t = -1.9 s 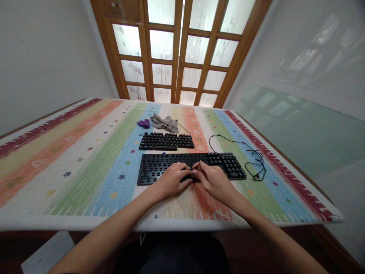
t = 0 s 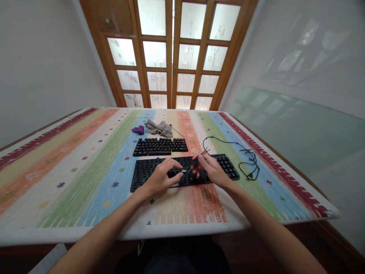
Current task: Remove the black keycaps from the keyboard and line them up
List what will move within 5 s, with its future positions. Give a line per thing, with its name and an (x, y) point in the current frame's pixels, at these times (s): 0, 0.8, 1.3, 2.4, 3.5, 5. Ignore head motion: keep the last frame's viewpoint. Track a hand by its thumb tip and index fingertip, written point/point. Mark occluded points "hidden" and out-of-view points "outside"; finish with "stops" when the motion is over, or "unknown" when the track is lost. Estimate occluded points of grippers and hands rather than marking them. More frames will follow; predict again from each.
slim metal prying tool: (201, 155) (184, 146) (175, 150) (178, 150) (195, 151) (199, 165)
black keycap: (184, 171) (176, 154) stops
left hand: (182, 173)/(182, 171) (174, 158)/(175, 155) (171, 158)/(172, 155) (171, 165)/(172, 166) (172, 164)/(172, 165) (193, 173)/(195, 175)
right hand: (197, 156)/(193, 161) (180, 151)/(182, 155) (173, 157)/(175, 157) (176, 154)/(175, 155) (189, 153)/(189, 157) (194, 169)/(191, 168)

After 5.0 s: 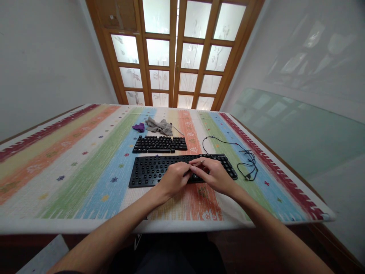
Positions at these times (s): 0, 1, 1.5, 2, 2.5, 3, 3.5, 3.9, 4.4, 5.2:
slim metal prying tool: (197, 164) (204, 163) (200, 167) (190, 158) (191, 154) (197, 154) (202, 152) (213, 146) stops
black keycap: hidden (189, 178) hidden hidden hidden (188, 172) (191, 168) (189, 151) (182, 150) (178, 151)
left hand: (191, 171)/(193, 173) (188, 185)/(191, 173) (186, 184)/(190, 177) (186, 185)/(190, 176) (188, 183)/(189, 173) (188, 177)/(186, 174) (190, 172)/(189, 170) (190, 152)/(188, 152) (180, 151)/(180, 151) (178, 152)/(176, 152)
right hand: (192, 167)/(189, 166) (199, 170)/(197, 170) (193, 174)/(192, 173) (186, 167)/(187, 168) (185, 162)/(188, 165) (192, 162)/(192, 163) (196, 159)/(194, 161) (207, 148)/(202, 150) stops

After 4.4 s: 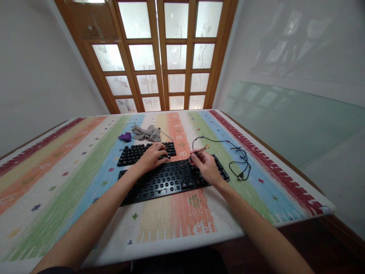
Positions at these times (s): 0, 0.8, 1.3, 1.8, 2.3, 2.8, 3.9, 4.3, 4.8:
right hand: (191, 155)/(190, 155) (190, 155)/(189, 155) (189, 156)/(189, 156) (189, 156)/(189, 156) (188, 157)/(188, 157) (188, 157)/(188, 158) (188, 159)/(187, 160) stops

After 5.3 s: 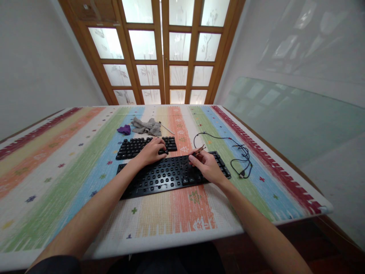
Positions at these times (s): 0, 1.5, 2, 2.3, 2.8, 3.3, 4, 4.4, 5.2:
slim metal prying tool: (198, 151) (204, 160) (196, 168) (184, 167) (184, 157) (189, 158) (199, 151) (204, 149) (203, 149)
black keycap: hidden (186, 182) (186, 182) (186, 180) (185, 178) (184, 176) (177, 164) (172, 151) (171, 152)
left hand: (166, 154)/(165, 153) (178, 182)/(180, 174) (181, 188)/(183, 176) (181, 190)/(184, 175) (181, 190)/(183, 175) (184, 182)/(183, 179) (178, 167)/(177, 165) (171, 153)/(171, 153) (169, 154)/(169, 154)
right hand: (189, 157)/(189, 157) (196, 167)/(195, 168) (187, 178)/(187, 179) (179, 177)/(181, 177) (178, 167)/(182, 170) (184, 169)/(184, 169) (191, 157)/(189, 158) (196, 155)/(194, 156) (195, 156)/(193, 156)

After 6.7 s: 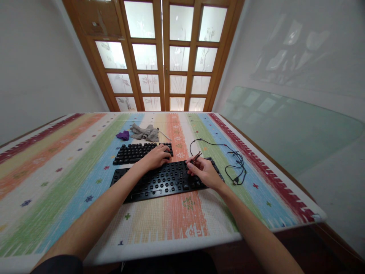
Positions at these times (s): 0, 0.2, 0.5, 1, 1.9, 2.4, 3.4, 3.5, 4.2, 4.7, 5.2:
slim metal prying tool: (194, 158) (194, 157) (199, 156) (201, 169) (187, 166) (187, 162) (191, 156) (194, 154) (204, 150) stops
black keycap: hidden hidden hidden (186, 186) hidden hidden (178, 174) (176, 168) (173, 157) stops
left hand: (168, 160)/(170, 162) (168, 160)/(170, 162) (167, 159)/(169, 159) (179, 194)/(183, 185) (179, 195)/(184, 183) (179, 194)/(183, 181) (177, 177)/(177, 175) (176, 171)/(176, 169) (172, 159)/(172, 159) stops
right hand: (187, 164)/(186, 165) (187, 164)/(186, 165) (190, 163)/(190, 162) (193, 176)/(193, 176) (181, 174)/(183, 176) (182, 170)/(184, 175) (182, 164)/(183, 165) (185, 159)/(186, 161) (197, 151)/(195, 154) stops

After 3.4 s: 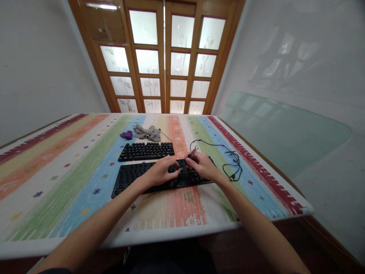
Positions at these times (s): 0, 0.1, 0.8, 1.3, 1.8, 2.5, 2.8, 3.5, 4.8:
black keyboard: (168, 175) (168, 175) (168, 175) (168, 175) (168, 175) (168, 175) (168, 175) (168, 175) (161, 179)
slim metal prying tool: (192, 153) (194, 151) (203, 148) (203, 147) (204, 147) (203, 147) (203, 148) (206, 147) (193, 145)
black keycap: (180, 169) (178, 164) (175, 156) (173, 155) (174, 155) (174, 155) (175, 155) (173, 154) (171, 156)
left hand: (178, 172)/(179, 170) (178, 167)/(178, 165) (173, 157)/(173, 157) (172, 157)/(172, 156) (173, 157)/(174, 157) (174, 156)/(174, 157) (174, 157)/(177, 157) (173, 155)/(176, 154) (165, 198)/(170, 173)
right hand: (184, 159)/(184, 161) (187, 154)/(187, 157) (197, 148)/(196, 151) (197, 148)/(196, 151) (197, 148)/(196, 151) (197, 148)/(196, 152) (197, 149)/(196, 152) (199, 147)/(198, 151) (188, 147)/(191, 142)

